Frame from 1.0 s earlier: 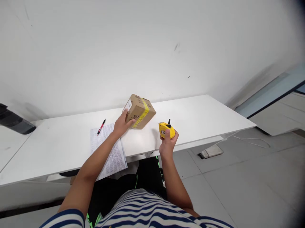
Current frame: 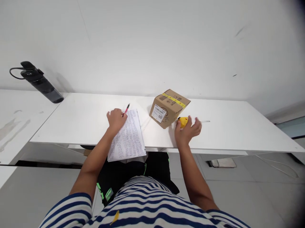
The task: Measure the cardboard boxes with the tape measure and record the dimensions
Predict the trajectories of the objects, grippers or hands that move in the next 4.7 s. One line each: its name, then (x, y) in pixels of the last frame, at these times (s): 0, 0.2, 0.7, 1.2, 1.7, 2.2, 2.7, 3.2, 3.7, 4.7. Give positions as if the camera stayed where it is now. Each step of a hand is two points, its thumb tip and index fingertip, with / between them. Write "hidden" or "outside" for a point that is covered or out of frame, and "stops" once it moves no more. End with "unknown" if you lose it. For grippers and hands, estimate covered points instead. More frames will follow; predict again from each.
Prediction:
red and black pen: (126, 111) (146, 142) (154, 129) (154, 126) (153, 126) (153, 126) (154, 126) (154, 126) (155, 125) (144, 123)
left hand: (125, 115)/(125, 117) (142, 145)/(141, 147) (143, 125)/(137, 114) unknown
right hand: (177, 123)/(184, 119) (150, 139)/(148, 134) (147, 124)/(147, 119) (144, 128)/(145, 130) (144, 129)/(144, 130) (144, 128)/(145, 130) (145, 128)/(146, 130) (146, 128)/(147, 130) (146, 128)/(148, 130) (176, 123)/(182, 116)

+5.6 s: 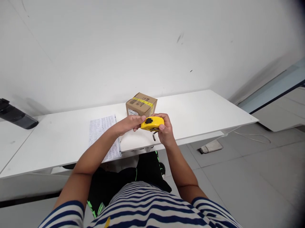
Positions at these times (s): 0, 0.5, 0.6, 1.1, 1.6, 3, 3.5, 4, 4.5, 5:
cardboard box with yellow tape: (141, 106) (141, 106) (141, 106) (141, 106) (141, 106) (143, 110) (137, 106) (124, 107) (127, 108) (127, 108)
yellow tape measure: (152, 124) (169, 116) (175, 114) (160, 107) (177, 87) (159, 96) (176, 145) (167, 141) (151, 120) (132, 106)
left hand: (147, 116)/(140, 127) (138, 97)/(134, 104) (129, 90)/(127, 97) (138, 98)/(132, 102) (130, 110)/(126, 116) (150, 113)/(146, 109) (139, 115)/(131, 101) (118, 111)/(112, 107) (126, 109)/(128, 115) (126, 108)/(124, 117)
right hand: (159, 124)/(154, 118) (173, 116)/(174, 115) (181, 111)/(180, 112) (159, 106)/(162, 104) unknown

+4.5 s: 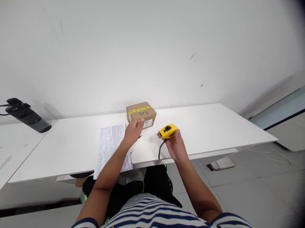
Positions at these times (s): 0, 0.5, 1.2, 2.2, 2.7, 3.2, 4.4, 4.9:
yellow tape measure: (168, 132) (150, 116) (155, 100) (111, 126) (119, 131) (124, 135) stops
red and black pen: (135, 140) (135, 140) (135, 140) (131, 144) (142, 137) (138, 135) stops
left hand: (142, 118)/(142, 125) (143, 118)/(139, 126) (131, 111)/(128, 117) (113, 123)/(108, 123) (123, 131)/(116, 127) (129, 138)/(121, 130) stops
right hand: (178, 129)/(170, 126) (156, 115)/(153, 108) (158, 96)/(157, 94) (136, 140)/(133, 135) (132, 135)/(133, 137) (128, 136)/(135, 140) (129, 136)/(136, 140) unknown

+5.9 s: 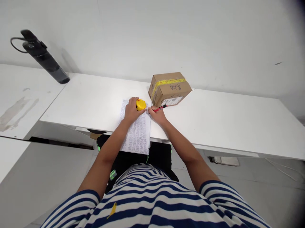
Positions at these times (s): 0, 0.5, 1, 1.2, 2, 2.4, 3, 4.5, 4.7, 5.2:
cardboard box with yellow tape: (169, 89) (171, 88) (168, 87) (169, 88) (189, 110) (189, 110) (189, 110) (176, 103) (174, 97) (189, 114)
yellow tape measure: (141, 104) (130, 94) (150, 73) (151, 81) (196, 99) (233, 98) (217, 99) (192, 130) (204, 132) (226, 131)
red and black pen: (159, 108) (136, 113) stops
left hand: (145, 110)/(139, 99) (136, 97)/(125, 87) (158, 80)/(146, 63) (156, 85)/(146, 70) (197, 87)/(195, 87) (163, 88)/(155, 86) (163, 86)/(153, 91) (174, 114)/(174, 94) (167, 108)/(164, 91) (169, 128)/(168, 112)
right hand: (148, 107)/(152, 114) (158, 96)/(159, 89) (162, 96)/(167, 83) (160, 97)/(165, 82) (191, 105)/(194, 91) (224, 105)/(233, 94) (210, 107)/(218, 98) (183, 129)/(197, 124) (192, 130)/(205, 128) (206, 134)/(223, 130)

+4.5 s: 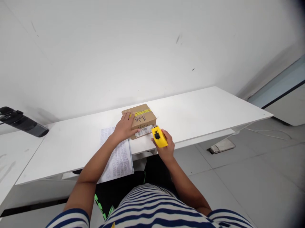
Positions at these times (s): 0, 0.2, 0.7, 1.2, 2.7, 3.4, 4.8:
cardboard box with yellow tape: (140, 120) (137, 117) (155, 118) stops
yellow tape measure: (159, 137) (169, 135) (174, 130) (150, 157) (166, 131) (100, 154) (116, 130)
red and black pen: (116, 139) (116, 139) (116, 139) (116, 139) (116, 139) (119, 141) (132, 125)
left hand: (141, 130)/(136, 114) (135, 127)/(128, 115) (132, 144)/(127, 132) (140, 153)/(131, 155) (122, 119)/(122, 127) (97, 149)/(92, 144) (118, 128)/(116, 127)
right hand: (153, 139)/(161, 130) (160, 137)/(170, 131) (162, 137)/(174, 129) (145, 163)/(148, 147) (161, 137)/(169, 125) (121, 139)/(115, 135) (121, 125)/(125, 130)

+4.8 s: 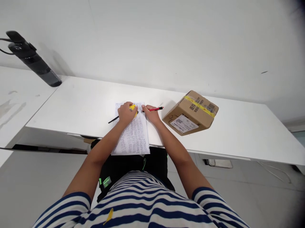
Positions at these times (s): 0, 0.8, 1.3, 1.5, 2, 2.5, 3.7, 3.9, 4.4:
red and black pen: (153, 110) (151, 110) (151, 111) (152, 111) (151, 111) (150, 111) (145, 115) (150, 113) (150, 113)
left hand: (136, 107)/(133, 105) (136, 108)/(134, 106) (135, 107)/(135, 106) (135, 108)/(135, 106) (135, 107)/(135, 106) (135, 107)/(135, 106) (134, 108)/(133, 108) (136, 107)/(132, 108) (130, 95)/(130, 98)
right hand: (142, 105)/(143, 112) (142, 109)/(145, 115) (142, 109)/(144, 115) (142, 109)/(145, 114) (143, 109)/(147, 115) (143, 109)/(148, 114) (143, 107)/(143, 100) (141, 108)/(138, 105) (134, 115)/(136, 100)

